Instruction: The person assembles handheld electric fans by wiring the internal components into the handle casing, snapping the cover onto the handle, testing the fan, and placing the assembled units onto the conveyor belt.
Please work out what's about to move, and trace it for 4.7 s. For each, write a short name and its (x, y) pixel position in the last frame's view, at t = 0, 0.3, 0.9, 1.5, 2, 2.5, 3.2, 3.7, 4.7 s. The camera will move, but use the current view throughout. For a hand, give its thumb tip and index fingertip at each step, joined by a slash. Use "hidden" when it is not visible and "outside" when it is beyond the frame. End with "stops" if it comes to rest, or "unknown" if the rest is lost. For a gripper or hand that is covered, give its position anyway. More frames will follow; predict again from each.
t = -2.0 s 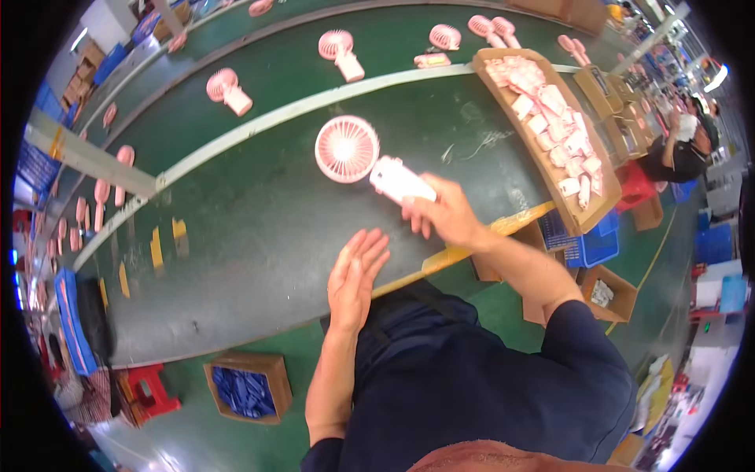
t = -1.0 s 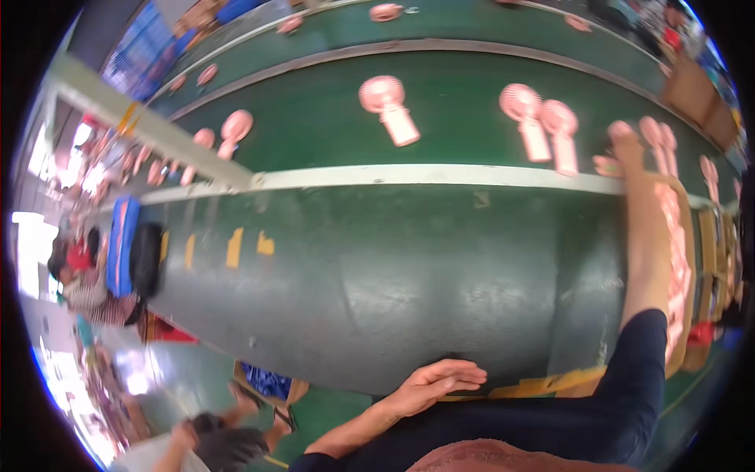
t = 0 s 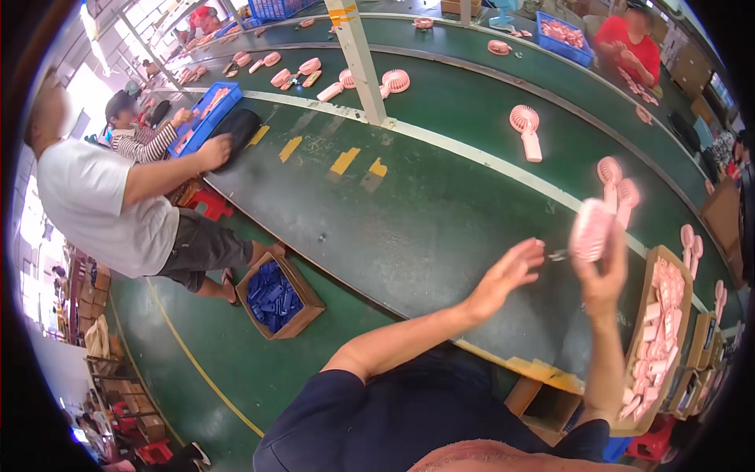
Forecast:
pink handheld fan: (591, 230) (535, 278) (560, 300) (510, 341) (520, 323) (517, 324) (514, 323) (510, 320) (506, 322)
left hand: (521, 261)/(533, 240) (519, 291)/(524, 262) (510, 354)/(519, 349) (493, 309)/(496, 292) (497, 346)/(500, 334) (490, 337)/(497, 347) (486, 329)/(497, 337) (488, 330)/(502, 333) (483, 328)/(497, 335)
right hand: (581, 256)/(607, 219) (519, 285)/(549, 255) (579, 297)/(556, 285) (501, 355)/(515, 321) (519, 320)/(521, 307) (506, 320)/(509, 305) (502, 339)/(515, 328) (504, 345)/(512, 331) (495, 356)/(499, 349)

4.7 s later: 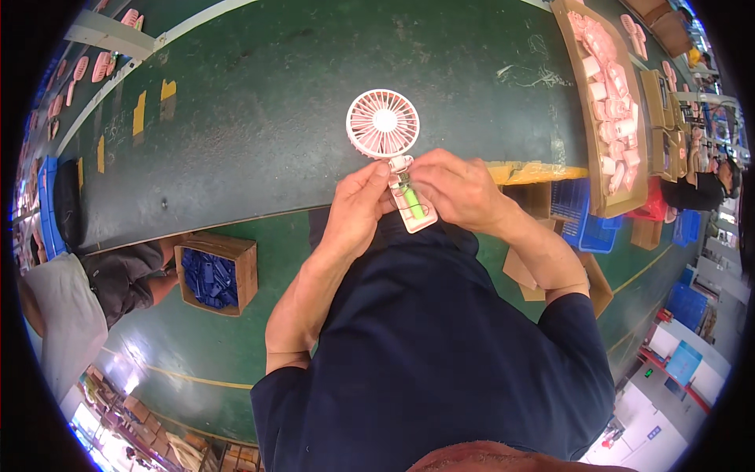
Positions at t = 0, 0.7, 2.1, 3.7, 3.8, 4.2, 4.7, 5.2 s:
left hand: (382, 163)/(407, 161) (389, 166)/(412, 163) (391, 161)/(411, 160) (396, 165)/(411, 159) (396, 166)/(411, 159) (407, 178)/(412, 157) (411, 186)/(418, 162) (395, 164)/(410, 163)
right hand: (422, 187)/(419, 178) (426, 181)/(422, 172) (421, 169)/(421, 165) (406, 166)/(399, 157) (406, 166)/(399, 158) (417, 174)/(414, 163) (425, 180)/(421, 171) (417, 178)/(420, 170)

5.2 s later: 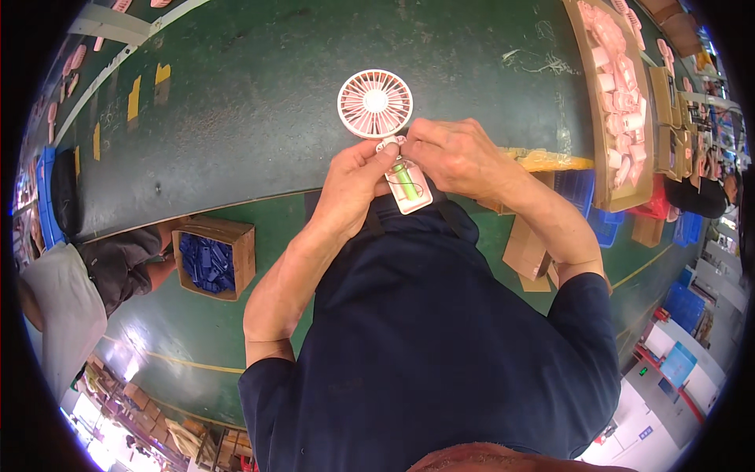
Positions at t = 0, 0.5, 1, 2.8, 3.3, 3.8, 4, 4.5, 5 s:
pink handheld fan: (382, 124) (368, 112) (362, 110) (356, 106) (357, 108) (361, 108) (355, 107) (373, 119) (373, 113)
pink handle cover: hidden hidden hidden hidden (600, 64) (472, 81) (465, 85) stops
pink handheld fan: hidden hidden hidden outside outside outside outside outside (195, 13)
left hand: (393, 146)/(409, 146) (379, 133)/(396, 134) (379, 130)/(396, 126) (354, 118)/(370, 115) (367, 118)/(382, 115) (370, 121)/(388, 118) (364, 122)/(383, 118) (380, 134)/(403, 131) (379, 128)/(402, 126)
right hand: (415, 161)/(419, 152) (397, 184)/(399, 163) (397, 165)/(401, 157) (582, 53)/(587, 36) (594, 69)/(592, 53) (468, 94)/(473, 52) (402, 32)/outside outside (229, 7)/(225, 6)

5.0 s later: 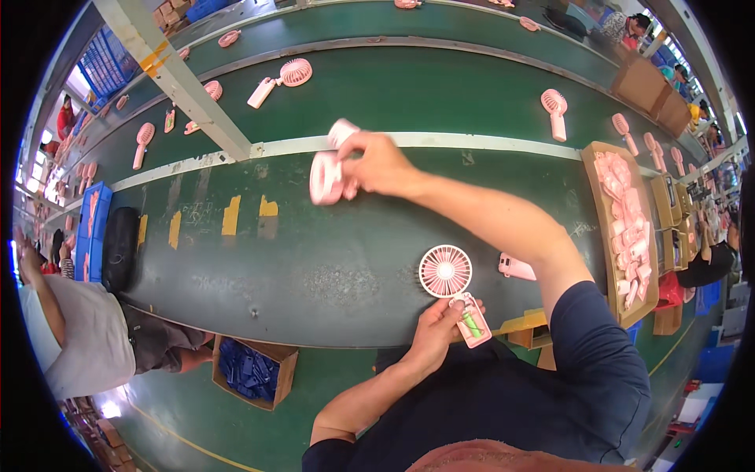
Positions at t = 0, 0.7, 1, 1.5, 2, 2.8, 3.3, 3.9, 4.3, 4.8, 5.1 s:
pink handheld fan: (453, 288) (448, 283) (446, 284) (461, 286) (460, 283) (458, 282) (465, 282) (470, 284) (470, 269) (527, 113) (546, 120)
pink handle cover: (518, 267) (514, 265) (512, 265) (514, 280) (487, 301) (484, 302) (490, 313) (490, 322) (497, 294) (534, 128) hidden
pink handheld fan: (328, 178) (321, 284) stops
pink handheld fan: (344, 136) (299, 233) stops
left hand: (458, 301)/(472, 298) (456, 296)/(468, 292) (454, 294)/(465, 288) (455, 297)/(477, 284) (453, 297)/(482, 283) (459, 297)/(483, 284) (467, 300)/(483, 289) (474, 305)/(483, 298) (473, 307)/(476, 288) (418, 289)/(421, 266) (378, 142)/(373, 125)
right hand: (345, 172)/(340, 169) (497, 256)/(504, 219) (511, 282)/(514, 253) (515, 298)/(523, 277) (492, 315)/(497, 295) (492, 315)/(491, 297) (490, 318)/(493, 311) (488, 308)/(484, 314) (498, 296)/(490, 295) (528, 135)/(540, 119) (506, 139)/(519, 120)

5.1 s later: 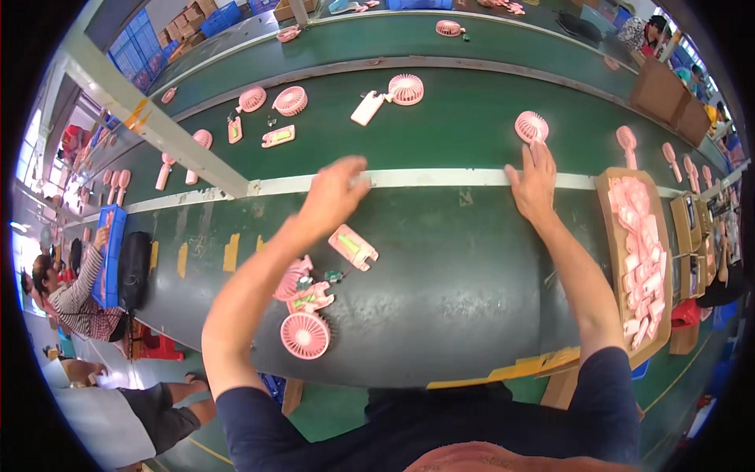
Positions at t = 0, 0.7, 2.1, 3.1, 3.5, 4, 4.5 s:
pink handheld fan: (306, 328) (306, 328) (306, 328) (306, 328) (306, 328) (290, 284) (426, 354)
bunch of pink handheld fans: (293, 104) (312, 108) (355, 106) (243, 236) (215, 266) stops
left hand: (366, 184)/(361, 164) (316, 113)/(301, 104) (369, 129)/(341, 109) (226, 266)/(217, 251) (252, 318)/(218, 300) (310, 294)/(279, 272) (418, 362)/(419, 330)
right hand: (510, 169)/(524, 147) (513, 173)/(522, 156) (510, 171)/(518, 163) (510, 163)/(518, 154) (513, 174)/(520, 156) (440, 307)/(439, 284) (428, 362)/(443, 340)

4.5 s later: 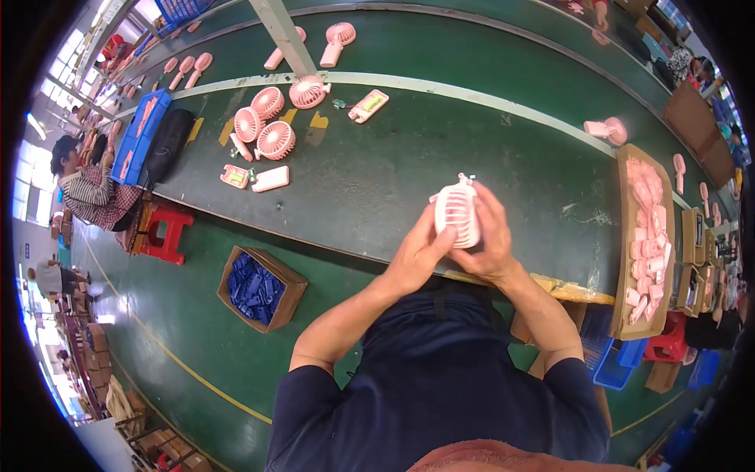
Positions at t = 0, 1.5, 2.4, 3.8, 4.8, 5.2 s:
pink handheld fan: (458, 215) (488, 255) (483, 239) (471, 230) stops
left hand: (448, 225)/(452, 201) (465, 233)/(464, 218) (475, 254)/(483, 264) (462, 242)/(478, 247) (466, 245)/(479, 249) (471, 247)/(480, 254)
right hand: (453, 239)/(477, 196) (502, 263)/(499, 223) (492, 234)/(490, 212) (483, 261)/(484, 253) (485, 263)/(492, 256) (483, 264)/(490, 260)

